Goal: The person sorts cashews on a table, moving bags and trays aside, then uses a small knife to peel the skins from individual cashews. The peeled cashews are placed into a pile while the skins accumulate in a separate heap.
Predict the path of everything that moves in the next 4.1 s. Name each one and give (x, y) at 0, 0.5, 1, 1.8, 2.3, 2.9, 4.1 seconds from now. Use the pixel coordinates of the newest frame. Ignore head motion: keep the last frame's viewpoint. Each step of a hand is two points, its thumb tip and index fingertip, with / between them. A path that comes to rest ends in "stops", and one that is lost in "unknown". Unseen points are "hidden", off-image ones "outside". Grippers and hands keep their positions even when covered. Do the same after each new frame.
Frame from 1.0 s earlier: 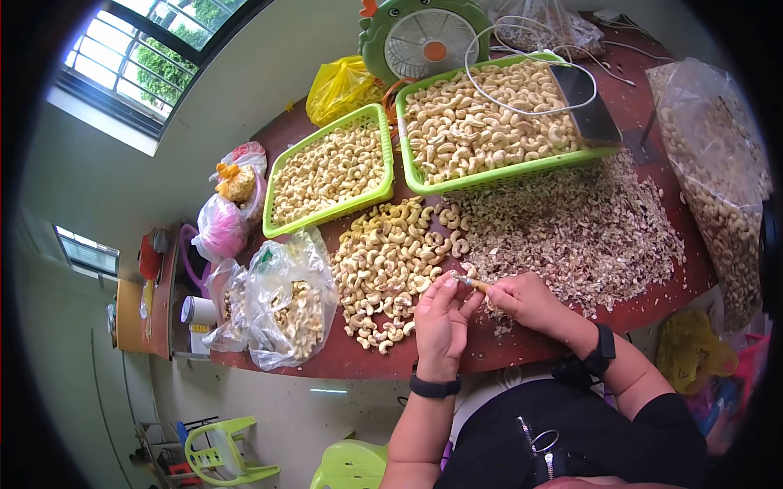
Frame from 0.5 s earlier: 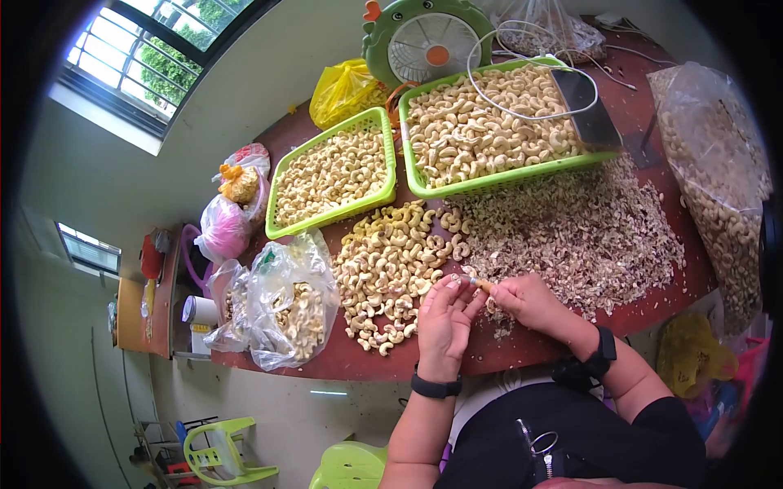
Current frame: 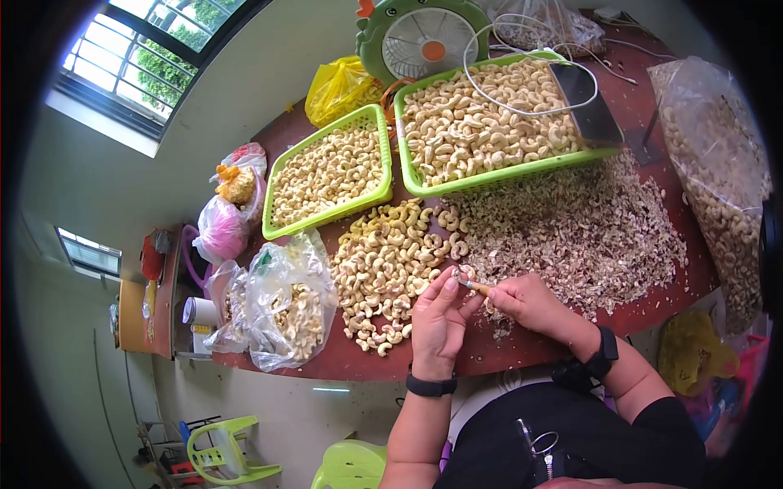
small wooden-handled knife: (477, 287) (478, 286) (483, 283) (479, 289) (479, 292) (481, 292) (497, 273)
left hand: (450, 283)/(453, 269) (453, 286)/(457, 276) (459, 290)/(459, 281) (452, 287)/(451, 274) (456, 291)/(453, 280) (456, 290)/(452, 275) (456, 294)/(448, 286)
right hand: (490, 295)/(498, 307) (489, 297)/(497, 304) (494, 292)/(503, 300) (491, 294)/(506, 315) (490, 299)/(499, 312) (491, 299)/(502, 313) (506, 278)/(517, 298)

